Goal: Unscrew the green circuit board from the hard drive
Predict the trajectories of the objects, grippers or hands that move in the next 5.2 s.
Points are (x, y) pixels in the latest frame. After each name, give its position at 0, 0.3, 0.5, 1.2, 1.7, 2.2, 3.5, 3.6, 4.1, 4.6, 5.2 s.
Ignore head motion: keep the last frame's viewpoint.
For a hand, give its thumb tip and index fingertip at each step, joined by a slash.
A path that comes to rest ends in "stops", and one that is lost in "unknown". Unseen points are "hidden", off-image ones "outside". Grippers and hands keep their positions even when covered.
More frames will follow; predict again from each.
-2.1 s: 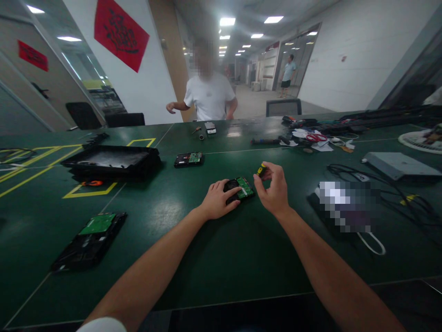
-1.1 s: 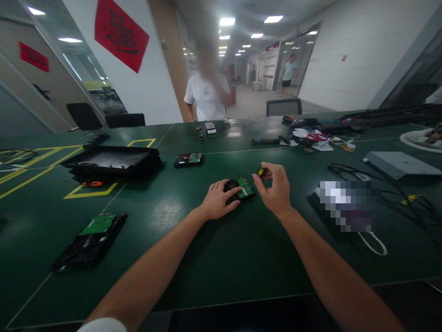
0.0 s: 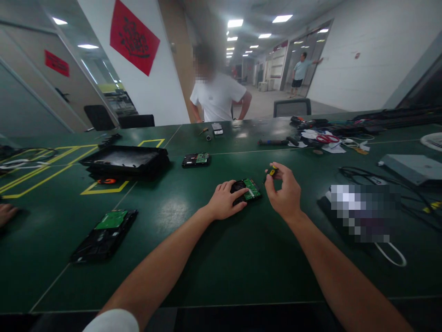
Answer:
black and yellow screwdriver: (271, 172) (270, 172) (270, 171) (270, 172) (264, 170) hidden hidden hidden hidden hidden (263, 177)
right hand: (268, 176)/(273, 163) (267, 177)/(272, 166) (267, 177)/(272, 164) (266, 177)/(272, 163) (261, 174)/(262, 162) (257, 165)/(256, 169) (261, 176)/(259, 176) (260, 178)/(259, 177) (265, 174)/(265, 176) (264, 175)/(264, 176) (263, 177)/(259, 178)

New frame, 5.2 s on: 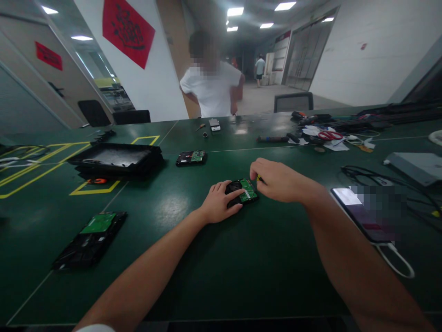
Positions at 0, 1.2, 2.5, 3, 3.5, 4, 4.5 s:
black and yellow screwdriver: (259, 179) hidden (256, 171) (263, 170) (260, 172) (265, 173) (264, 173)
right hand: (259, 179)/(254, 180) (256, 177)/(252, 174) (252, 180)/(253, 162) (260, 179)/(263, 159) (260, 181)/(263, 162) stops

